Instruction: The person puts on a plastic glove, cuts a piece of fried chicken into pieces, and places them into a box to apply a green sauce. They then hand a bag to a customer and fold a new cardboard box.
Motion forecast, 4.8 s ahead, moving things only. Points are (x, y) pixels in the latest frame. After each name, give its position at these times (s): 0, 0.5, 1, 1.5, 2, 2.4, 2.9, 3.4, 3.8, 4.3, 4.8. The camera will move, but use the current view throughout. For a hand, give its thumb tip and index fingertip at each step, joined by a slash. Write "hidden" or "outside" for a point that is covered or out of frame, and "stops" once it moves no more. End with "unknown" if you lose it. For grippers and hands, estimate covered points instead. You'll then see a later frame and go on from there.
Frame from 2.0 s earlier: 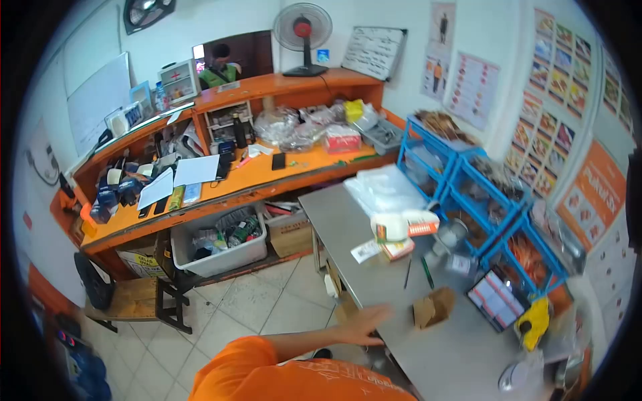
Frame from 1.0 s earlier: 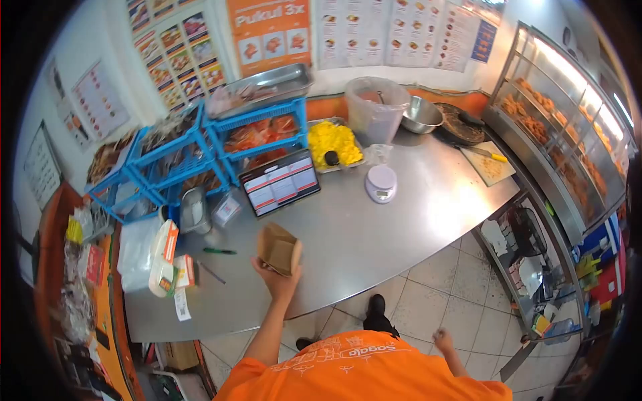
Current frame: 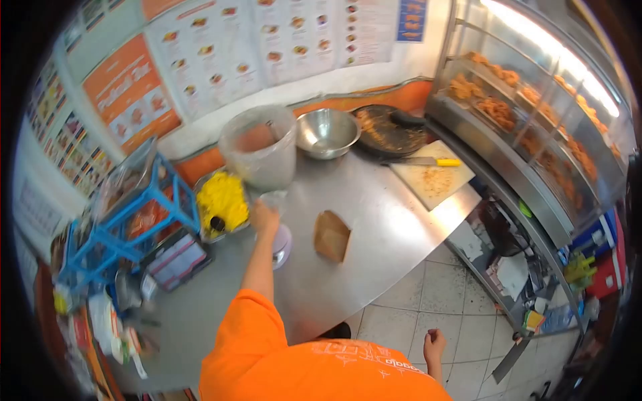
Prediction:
sliding glass door of the display warmer: (572, 155) (572, 155) (572, 155) (572, 155) (572, 155) (572, 155) (572, 155) (572, 155) (572, 155) (580, 146) (578, 135)
left hand: (274, 209)/(259, 203) (430, 273)/(437, 254) (522, 314)/(522, 306) (530, 264)/(534, 259) (555, 235)/(553, 233) (559, 237)/(562, 234) (565, 251)/(570, 249) (562, 255)/(566, 253) (563, 260)/(565, 258) (578, 198)/(589, 186) unknown
right hand: (427, 336)/(429, 332) (445, 302)/(456, 285) (526, 321)/(530, 316) (544, 294)/(552, 289) (556, 240)/(551, 236) (573, 227)/(571, 216) (581, 222)/(570, 203) (564, 220)/(547, 217) (573, 213)/(559, 203) (600, 237)/(596, 230) (624, 178)/(624, 173)

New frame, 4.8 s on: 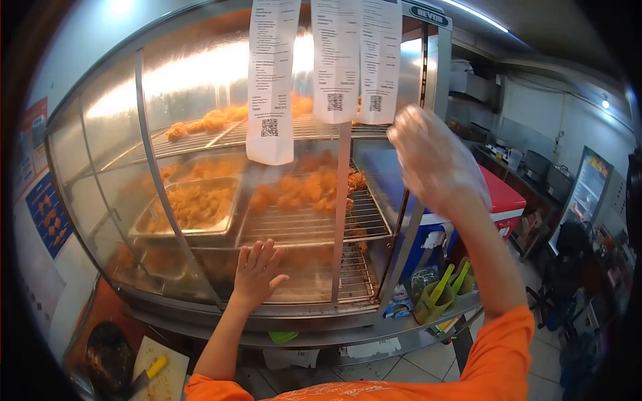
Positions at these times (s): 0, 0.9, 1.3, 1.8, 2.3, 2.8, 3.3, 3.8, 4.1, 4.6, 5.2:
sliding glass door of the display warmer: (265, 171) (229, 152) (229, 142) (225, 155) (230, 179) (253, 243) hidden hidden hidden hidden hidden
piece of fried chicken: hidden (359, 112) hidden hidden hidden (284, 343) outside outside stops
white cutting board: (160, 371) (160, 371) (160, 371) (160, 371) (160, 371) (160, 371) (160, 371) (160, 371) (160, 371) (160, 371) (166, 395)
right hand: (408, 150)/(400, 137) (369, 98)/(364, 88) (345, 95)/(342, 88) (369, 74)/(363, 62) unknown

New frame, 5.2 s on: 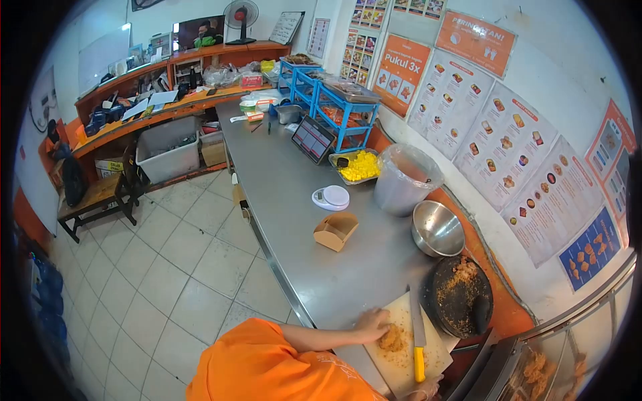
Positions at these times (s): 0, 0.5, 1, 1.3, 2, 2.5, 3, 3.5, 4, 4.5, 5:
left hand: (390, 329)/(386, 309) (376, 326)/(373, 308) (308, 296)/(311, 289) (219, 266)/(215, 265) (168, 265)/(165, 267) (162, 227)/(159, 235) (171, 177)/(166, 179) (181, 151)/(178, 158) (177, 159)/(177, 166) (190, 99)/(191, 100) (195, 100)/(195, 96)
right hand: (441, 372)/(444, 376) (442, 371)/(446, 375) (377, 303)/(383, 297) (268, 256)/(270, 253) (226, 181)/(229, 184) (195, 152)/(197, 156) (197, 140)/(197, 142) (215, 132)/(215, 132) (197, 108)/(198, 109) (195, 88)/(196, 89) (229, 78)/(231, 79)

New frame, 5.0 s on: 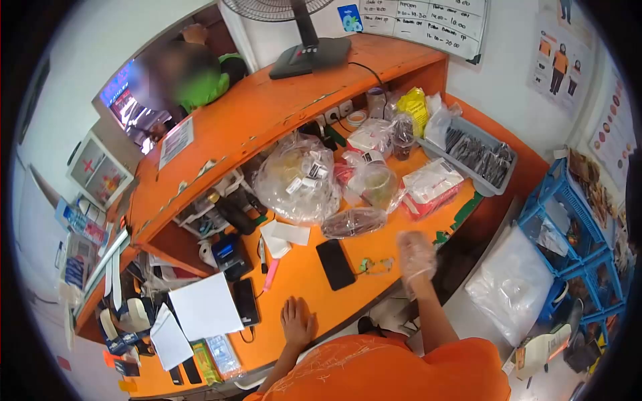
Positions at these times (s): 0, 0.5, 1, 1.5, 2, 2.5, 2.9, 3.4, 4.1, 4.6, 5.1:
clear plastic bag with red food box and drink: (430, 187) (430, 187) (432, 183) (432, 184) (431, 181) (434, 181) (434, 181) (435, 181) (435, 176) (390, 172) (266, 49)
left hand: (310, 315)/(298, 301) (315, 310)/(299, 297) (315, 308)/(300, 297) (317, 308)/(299, 296) (329, 299)/(321, 287) (312, 310)/(295, 299) (312, 307)/(295, 299) (310, 308)/(293, 300) (312, 311)/(295, 300) (302, 318)/(296, 303) (292, 318)/(289, 305)
right hand: (403, 240)/(406, 239) (483, 179)/(488, 185) (457, 185)/(461, 178) (445, 186)/(448, 181) (444, 185)/(439, 177) (441, 187)/(472, 185) (443, 187)/(470, 182) (444, 188)/(466, 181) (418, 181)/(426, 176) (365, 110)/(368, 111) outside

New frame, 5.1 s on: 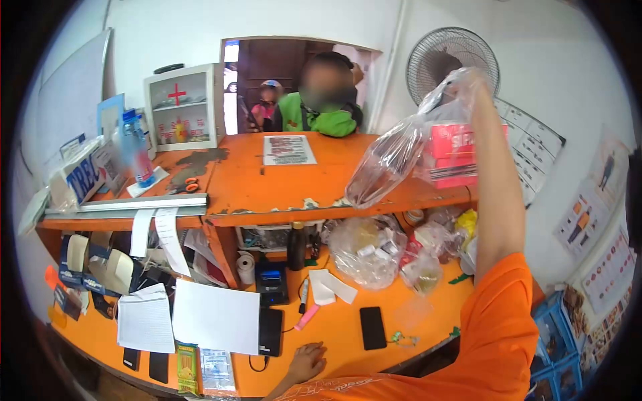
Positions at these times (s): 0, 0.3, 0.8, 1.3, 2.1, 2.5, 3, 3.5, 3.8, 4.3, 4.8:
clear plastic bag with red food box and drink: (446, 148) (363, 142) (332, 145) (352, 138) (489, 288) hidden hidden hidden hidden hidden hidden
left hand: (325, 362)/(325, 350) (324, 360)/(323, 348) (325, 357)/(326, 347) (325, 357)/(326, 350) outside unknown
right hand: (453, 78)/(451, 85) (385, 91)/(386, 93) (348, 100)/(348, 101) (359, 126)/(365, 117) outside unknown

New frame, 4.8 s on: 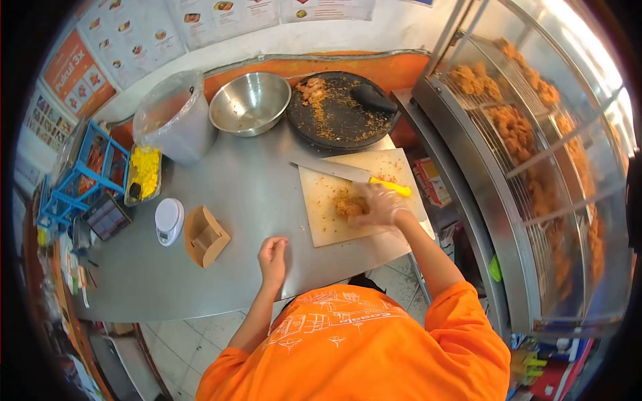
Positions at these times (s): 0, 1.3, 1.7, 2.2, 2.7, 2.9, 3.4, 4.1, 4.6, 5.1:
knife with yellow handle: (356, 175) (379, 200) (377, 206) (375, 203) (383, 198) (384, 178) (392, 203) (371, 218) (365, 213) (363, 204)
left hand: (281, 241)/(286, 241) (334, 182)/(311, 168) unknown
right hand: (360, 214)/(362, 186) (393, 197)/(387, 198) (392, 205)/(387, 205) (387, 204)/(387, 204) (393, 198)/(391, 197) (409, 190)/(412, 192) (400, 234)/(405, 237) (381, 243)/(383, 243) (374, 241)/(378, 240) (372, 229)/(374, 229)

